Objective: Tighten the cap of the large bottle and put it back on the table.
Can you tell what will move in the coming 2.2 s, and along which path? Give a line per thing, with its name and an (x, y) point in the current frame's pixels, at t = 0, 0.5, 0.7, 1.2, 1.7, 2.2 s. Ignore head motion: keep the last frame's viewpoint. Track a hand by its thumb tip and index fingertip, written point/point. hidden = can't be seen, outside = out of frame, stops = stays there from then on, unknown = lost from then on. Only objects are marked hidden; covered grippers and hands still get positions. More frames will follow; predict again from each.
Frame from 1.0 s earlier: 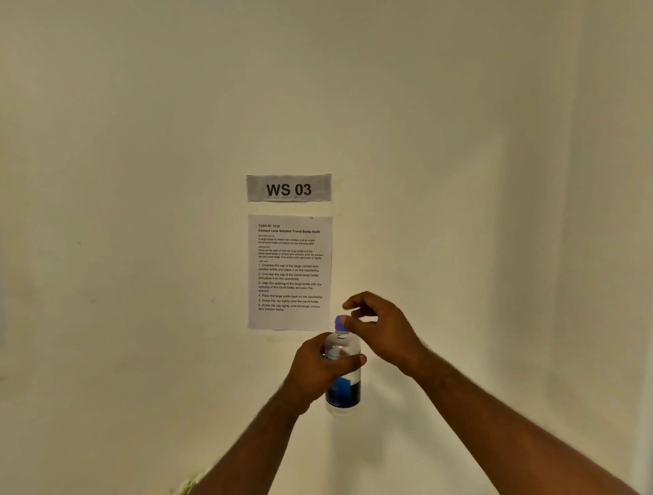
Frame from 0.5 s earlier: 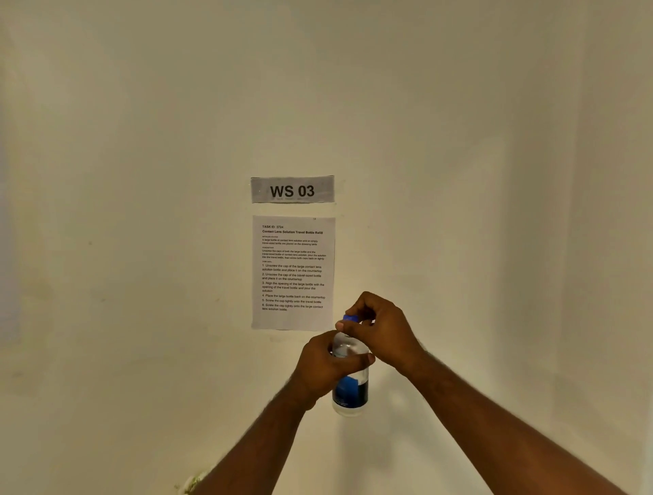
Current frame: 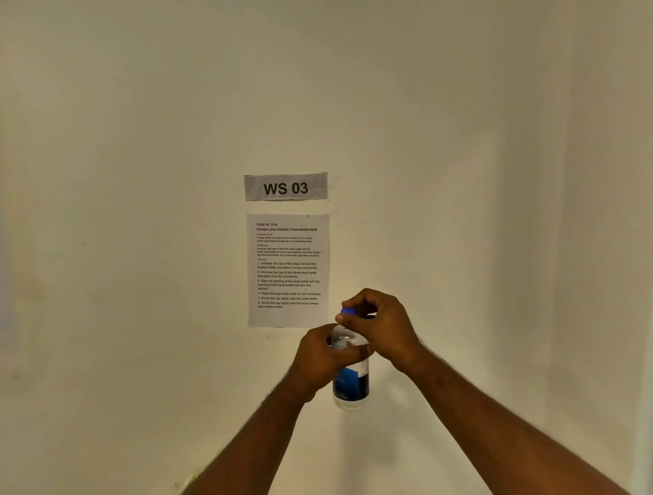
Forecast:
large clear bottle with blue label: (350, 367) (349, 374) (347, 376) (331, 383) (273, 439) outside
blue cap of the large bottle: (349, 312) (347, 320) (347, 322) (331, 330) (279, 394) (249, 478)
left hand: (368, 345)/(355, 329) (369, 353)/(352, 338) (366, 357)/(351, 342) (348, 364)/(333, 349) (289, 453)/(286, 420) outside/(199, 483)
right hand: (338, 316)/(345, 307) (337, 320)/(345, 316) (336, 322)/(343, 319) (315, 334)/(329, 318) (258, 428)/(281, 406) outside/(251, 482)

